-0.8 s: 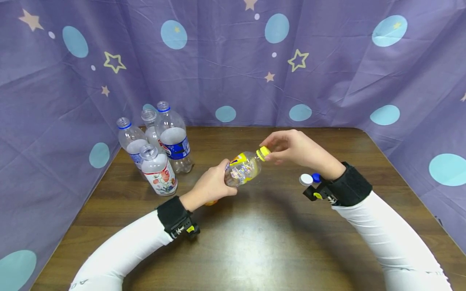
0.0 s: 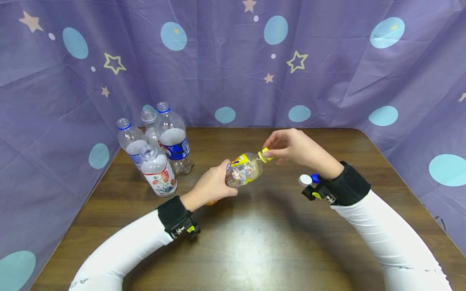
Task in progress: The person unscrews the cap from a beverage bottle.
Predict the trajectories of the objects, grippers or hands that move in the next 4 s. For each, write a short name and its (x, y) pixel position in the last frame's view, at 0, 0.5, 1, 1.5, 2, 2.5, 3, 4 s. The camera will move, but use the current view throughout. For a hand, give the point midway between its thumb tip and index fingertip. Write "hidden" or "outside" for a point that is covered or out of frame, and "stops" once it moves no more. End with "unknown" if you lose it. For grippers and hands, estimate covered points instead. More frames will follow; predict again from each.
yellow bottle cap: (267, 154) (267, 154) (266, 155) (264, 153) (265, 154) (263, 152) (329, 96) (344, 173)
right hand: (270, 154) (267, 149) (271, 154) (266, 153) (270, 153) (268, 154) (332, 98) (351, 178)

